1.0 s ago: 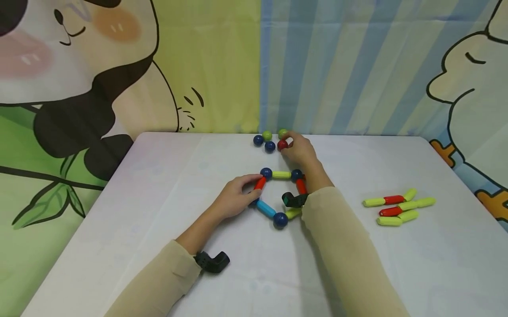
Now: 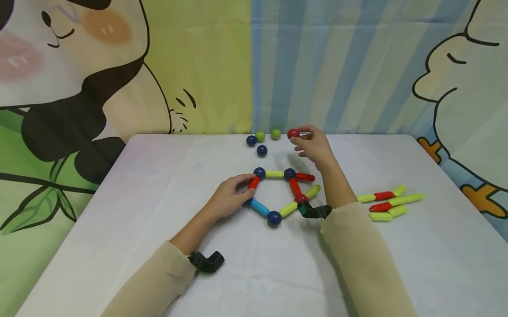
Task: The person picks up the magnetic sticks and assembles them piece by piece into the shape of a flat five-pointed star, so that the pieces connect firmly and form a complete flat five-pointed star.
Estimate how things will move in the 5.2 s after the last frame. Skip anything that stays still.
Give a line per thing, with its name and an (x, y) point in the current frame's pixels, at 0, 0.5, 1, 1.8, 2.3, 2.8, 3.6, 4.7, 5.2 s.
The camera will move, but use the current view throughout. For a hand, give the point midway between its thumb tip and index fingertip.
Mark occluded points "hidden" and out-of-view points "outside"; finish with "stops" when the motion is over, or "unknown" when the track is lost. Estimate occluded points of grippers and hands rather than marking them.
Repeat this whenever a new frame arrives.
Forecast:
red magnetic ball: (294, 135) (306, 141) (317, 155) (323, 180) (321, 182) (320, 181) (315, 175) (283, 161) (279, 161)
right hand: (292, 133) (305, 140) (315, 154) (322, 181) (319, 183) (315, 181) (315, 185) (301, 183) (306, 193)

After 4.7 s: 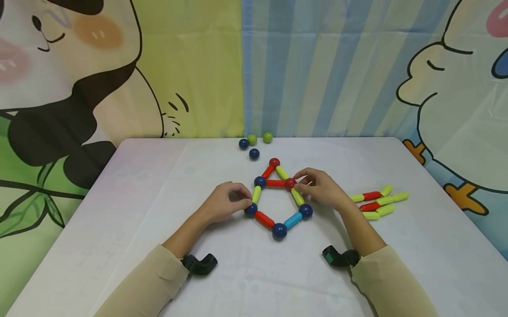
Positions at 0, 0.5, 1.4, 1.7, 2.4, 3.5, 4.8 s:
lime green magnetic stick: hidden hidden hidden (351, 200) (353, 198) (313, 183) (305, 186)
left hand: (249, 202) (251, 189) (254, 194) stops
right hand: (293, 184) (297, 194) (299, 195) (319, 186) (349, 201) (309, 186) (313, 183)

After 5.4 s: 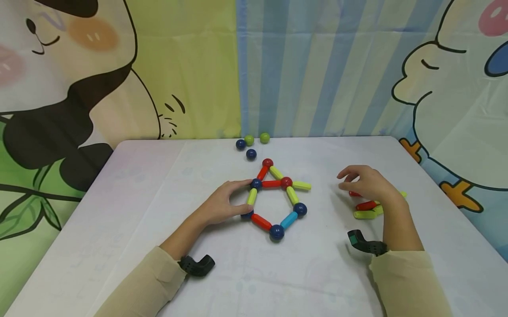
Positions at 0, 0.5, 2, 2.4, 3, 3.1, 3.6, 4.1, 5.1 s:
red magnetic stick: (356, 194) (356, 193) (327, 187) (317, 195) (313, 202) (313, 202) (309, 199) stops
right hand: (337, 184) (351, 192) (323, 191) (315, 198) (312, 201) (312, 200) (313, 196) (310, 175) (262, 154)

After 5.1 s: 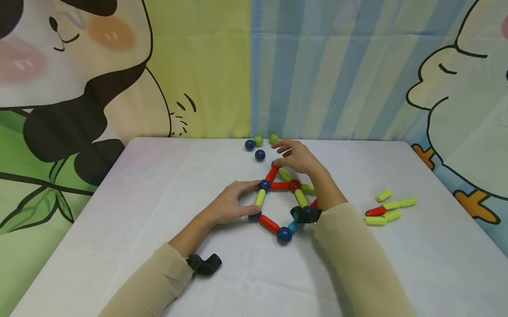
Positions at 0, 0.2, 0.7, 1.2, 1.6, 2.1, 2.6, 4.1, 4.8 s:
dark blue magnetic ball: (260, 155) (260, 155) (260, 155) (263, 156) (268, 150) (282, 140) (301, 145) (328, 190) (326, 191)
right hand: (271, 155) (266, 157) (258, 153) (260, 156) (265, 149) (279, 138) (300, 144) (326, 188) (325, 189)

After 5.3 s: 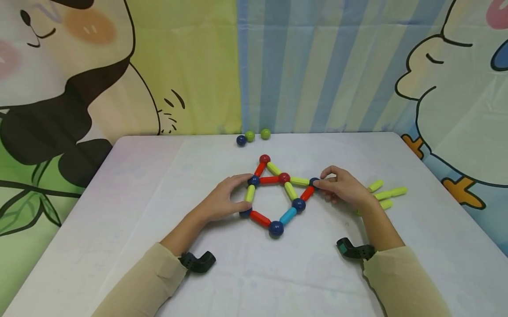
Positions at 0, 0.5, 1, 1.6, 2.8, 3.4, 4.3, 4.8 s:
red magnetic ball: (265, 159) (251, 166) (238, 176) (234, 181) (231, 186) stops
lime green magnetic stick: (299, 181) (291, 176) (279, 169) (273, 168) (267, 168) stops
red magnetic stick: (307, 194) (303, 184) (294, 173) (288, 170) (281, 169) stops
dark blue magnetic ball: (314, 183) (306, 172) (289, 162) (281, 159) (274, 159) stops
lime green magnetic stick: (375, 186) (375, 186) (375, 186) (375, 186) (375, 186) (366, 175) (318, 177) (309, 180)
left hand: (250, 189) (248, 191) (247, 196) (237, 179) (240, 186) stops
right hand: (316, 182) (307, 194) (303, 188) (300, 186) (379, 179) (364, 179) (317, 179) (308, 182)

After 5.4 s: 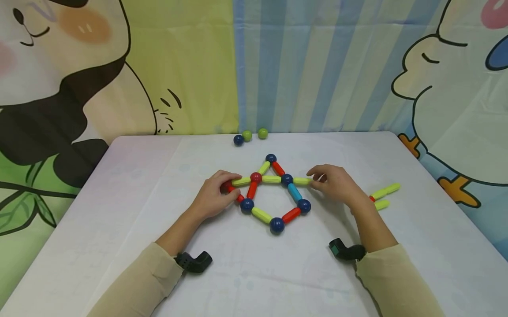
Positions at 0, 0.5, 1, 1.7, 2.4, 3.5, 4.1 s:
lime green magnetic stick: (379, 194) (379, 194) (379, 194) (372, 187) (368, 190) (373, 191) (372, 191)
red magnetic stick: (371, 198) (371, 198) (371, 198) (362, 195) stops
right hand: (308, 181) (331, 177) (374, 180) (388, 191) (380, 194) (387, 187) (358, 163)

